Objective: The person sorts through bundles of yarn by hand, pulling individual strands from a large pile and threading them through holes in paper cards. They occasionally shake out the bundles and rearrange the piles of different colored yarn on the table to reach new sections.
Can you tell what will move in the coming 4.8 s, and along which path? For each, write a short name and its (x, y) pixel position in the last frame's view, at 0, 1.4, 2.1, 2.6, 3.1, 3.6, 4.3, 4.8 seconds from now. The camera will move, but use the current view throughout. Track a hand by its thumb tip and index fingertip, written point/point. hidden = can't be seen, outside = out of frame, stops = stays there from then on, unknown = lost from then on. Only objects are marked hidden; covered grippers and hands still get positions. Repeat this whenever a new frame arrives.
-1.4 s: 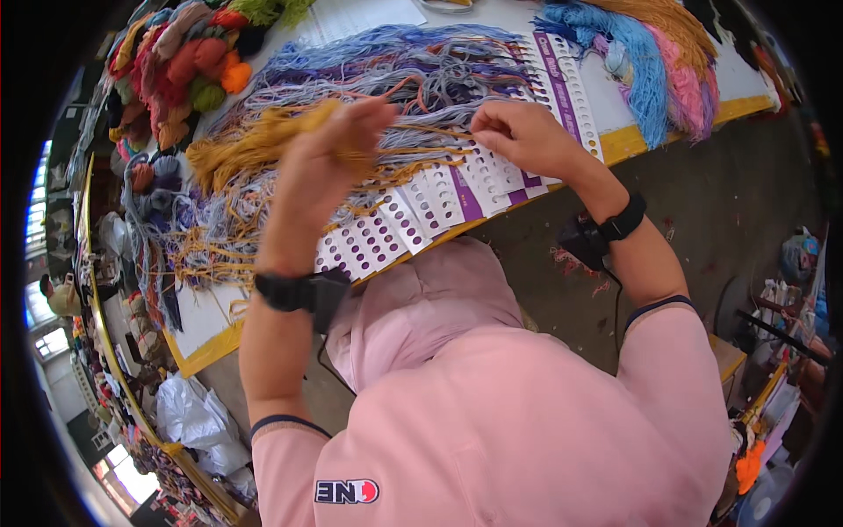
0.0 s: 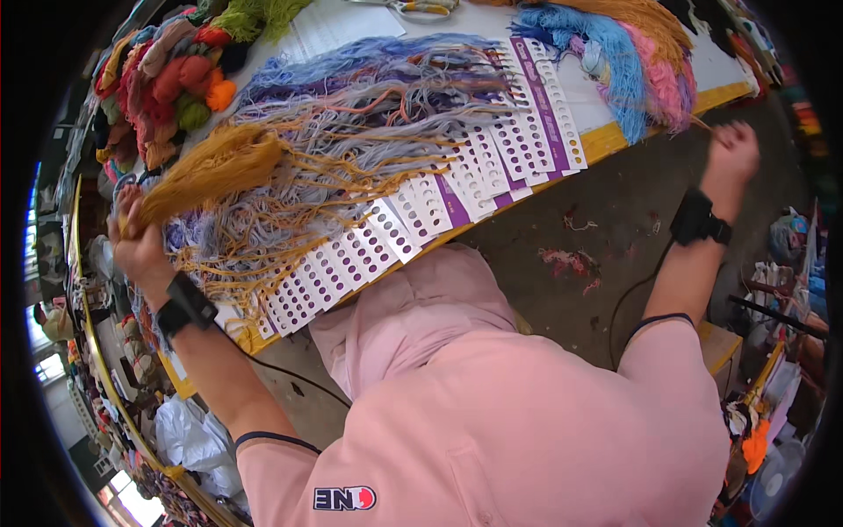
mustard yellow yarn bundle: (217, 167) (333, 131) (249, 140) (314, 148) (307, 150) (302, 150) (295, 149) (252, 136)
left hand: (115, 212)/(119, 198) (464, 133)/(465, 136) (226, 119)/(233, 121) (395, 122)/(433, 117) (413, 144)/(417, 118) unknown
right hand: (735, 120)/(737, 126) (491, 145)/(495, 139) (494, 138)/(498, 138) (417, 153)/(419, 158) (429, 156)/(434, 163) (430, 156)/(431, 159) (491, 149)/(486, 155) (647, 101)/(638, 94)

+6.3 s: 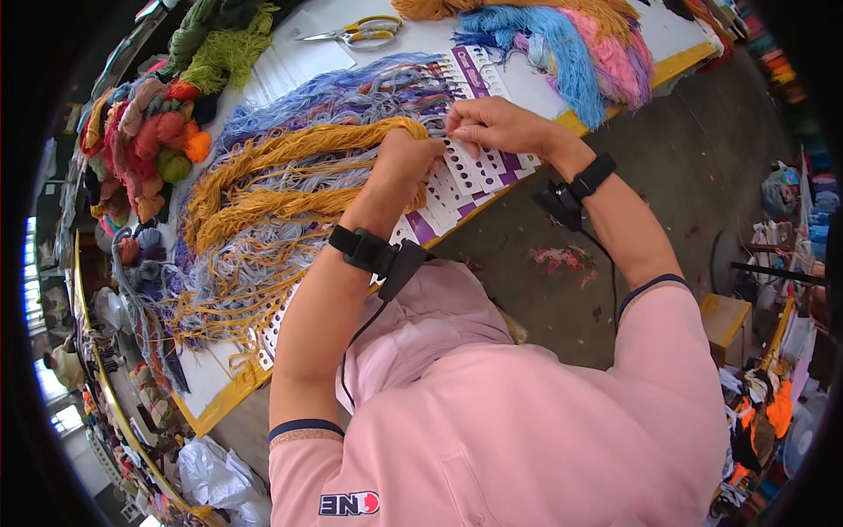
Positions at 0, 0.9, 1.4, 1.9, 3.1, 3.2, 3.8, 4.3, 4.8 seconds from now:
mustard yellow yarn bundle: (296, 158) (297, 159) (302, 156) (293, 163) (269, 180) (269, 181) (258, 188) (232, 177) (307, 159)
left hand: (443, 148)/(439, 156) (427, 146)/(430, 152) (421, 137)/(426, 145) (306, 126)/(315, 120) (336, 158)/(370, 143) (337, 158)/(370, 144) (231, 177)/(244, 151) (290, 121)/(307, 112) (452, 141)/(456, 145)
right hand: (458, 135)/(455, 138) (453, 139)/(458, 140) (454, 144)/(459, 141) (457, 140)/(464, 146) (372, 182)/(373, 185) (373, 180)/(374, 185) (567, 88)/(563, 94) (508, 101)/(506, 107) (474, 136)/(479, 135)

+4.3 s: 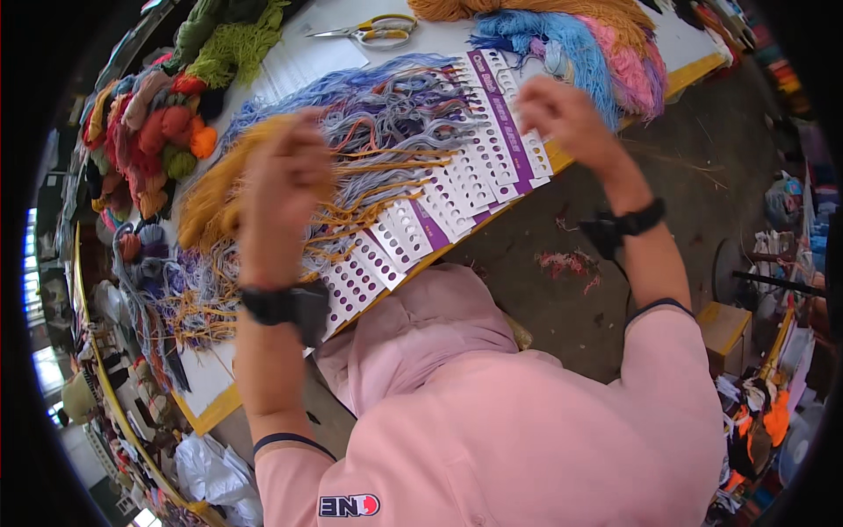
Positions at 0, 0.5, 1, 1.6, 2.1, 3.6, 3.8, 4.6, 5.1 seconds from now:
mustard yellow yarn bundle: (237, 178) (315, 161) (317, 155) (314, 162) (314, 159) (265, 173) (196, 215) (314, 135) (319, 132)
left hand: (298, 121)/(316, 111) (464, 145)/(469, 149) (462, 152)/(462, 155) (455, 137)/(455, 144) (354, 118)/(358, 118) (181, 177)/(193, 152) (112, 255)/(114, 250) (480, 131)/(482, 133) (480, 142)/(481, 143)
right hand: (524, 106)/(521, 113) (487, 141)/(492, 140) (488, 143)/(489, 142) (489, 150)/(489, 144) (489, 143)/(490, 140) (618, 110)/(610, 98) (733, 120)/(732, 124) (494, 122)/(498, 127) (495, 121)/(499, 130)

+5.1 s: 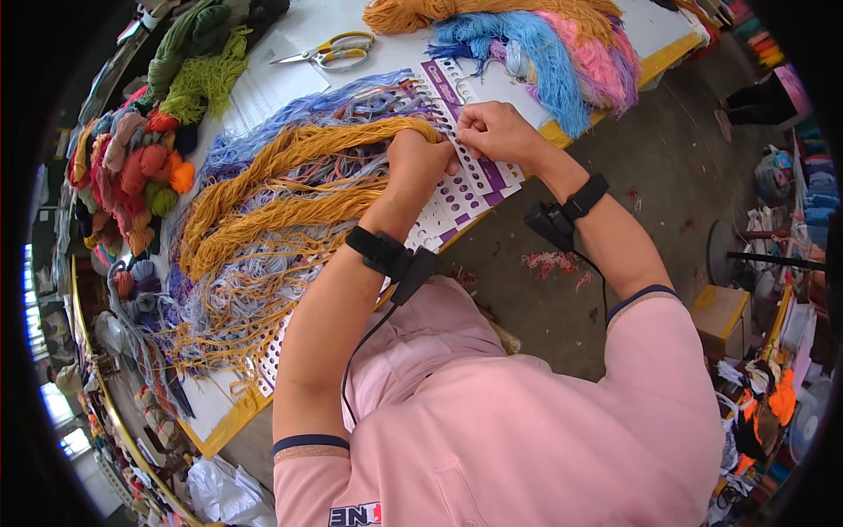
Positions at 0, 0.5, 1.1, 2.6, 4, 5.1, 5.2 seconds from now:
mustard yellow yarn bundle: (290, 158) (296, 142) (344, 144) (295, 154) (300, 158) (252, 179) (188, 222)
left hand: (448, 154)/(450, 154) (437, 136)/(439, 140) (425, 132)/(420, 136) (437, 152)/(434, 142) (415, 122)/(429, 124) (216, 169)/(224, 161) (112, 263)/(114, 253)
right hand: (461, 130)/(466, 139) (465, 123)/(467, 133) (446, 147)/(447, 138) (454, 140)/(457, 136) (466, 145)/(469, 152) (458, 136)/(466, 147) (444, 137)/(452, 148)

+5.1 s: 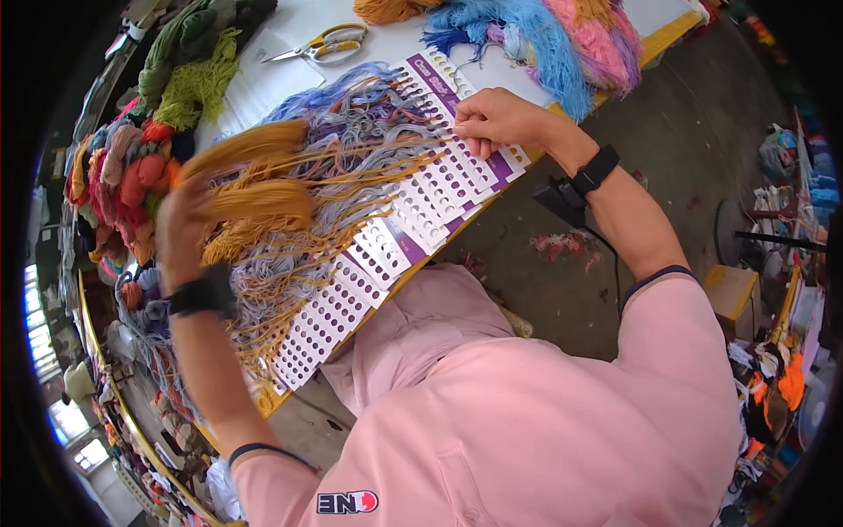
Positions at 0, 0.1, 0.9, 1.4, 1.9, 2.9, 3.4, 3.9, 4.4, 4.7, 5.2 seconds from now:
mustard yellow yarn bundle: (250, 184) (186, 232) (179, 423) (179, 482) (165, 477) (179, 469) (167, 435) (145, 403) (128, 441) (143, 376) (139, 382)
left hand: (212, 178)/(220, 168) (114, 282)/(116, 272) (202, 421)/(188, 407) (201, 468)/(194, 468) (185, 441)/(163, 405) (159, 439)/(133, 424) (170, 393)/(159, 372) (110, 475)/(107, 473) (103, 392)/(104, 385) (130, 349)/(134, 349) (121, 354)/(122, 353)
right hand: (460, 128)/(469, 139) (445, 130)/(455, 140) (216, 425)/(150, 398) (167, 428)/(167, 429) (143, 442)/(142, 419) (194, 431)/(198, 418) (154, 392)/(148, 388) (169, 321)/(167, 311) (195, 283)/(192, 276) (207, 266)/(206, 262) (216, 255)/(220, 250)

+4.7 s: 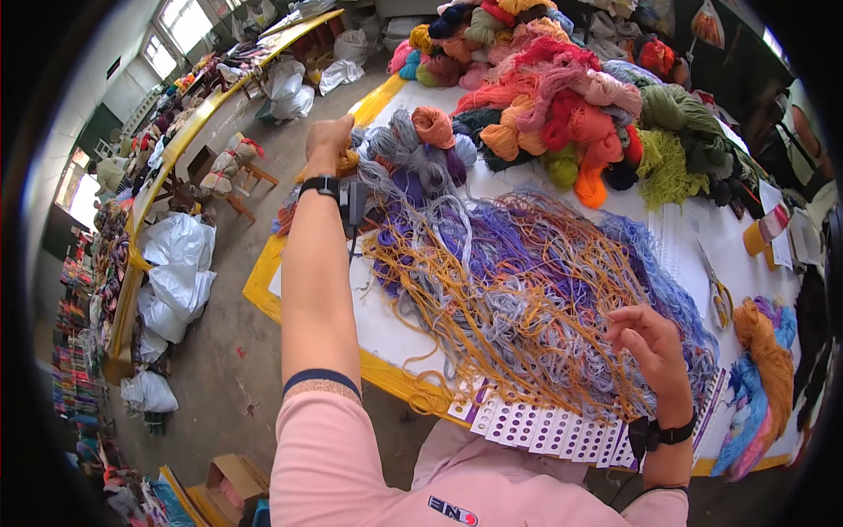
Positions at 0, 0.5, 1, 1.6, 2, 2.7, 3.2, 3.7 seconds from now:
mustard yellow yarn bundle: (342, 161) (341, 161) (341, 161) (340, 83) (397, 129) (460, 135) stops
grey-blue knotted yarn bundle: (369, 152) (364, 134) (395, 133) (388, 144) hidden hidden hidden hidden
left hand: (359, 127)/(356, 131) (354, 116)/(351, 114) (422, 112)/(415, 110) (357, 33)/(361, 29) (451, 128)/(455, 113) (437, 105)/(415, 76) (494, 165)/(480, 104) (660, 262)/(682, 196)
right hand: (626, 332)/(617, 318) (632, 335)/(623, 325) (626, 345)/(617, 335) (631, 346)/(622, 338) (634, 350)/(626, 341) (711, 404)/(709, 396) (763, 339)/(767, 331) unknown

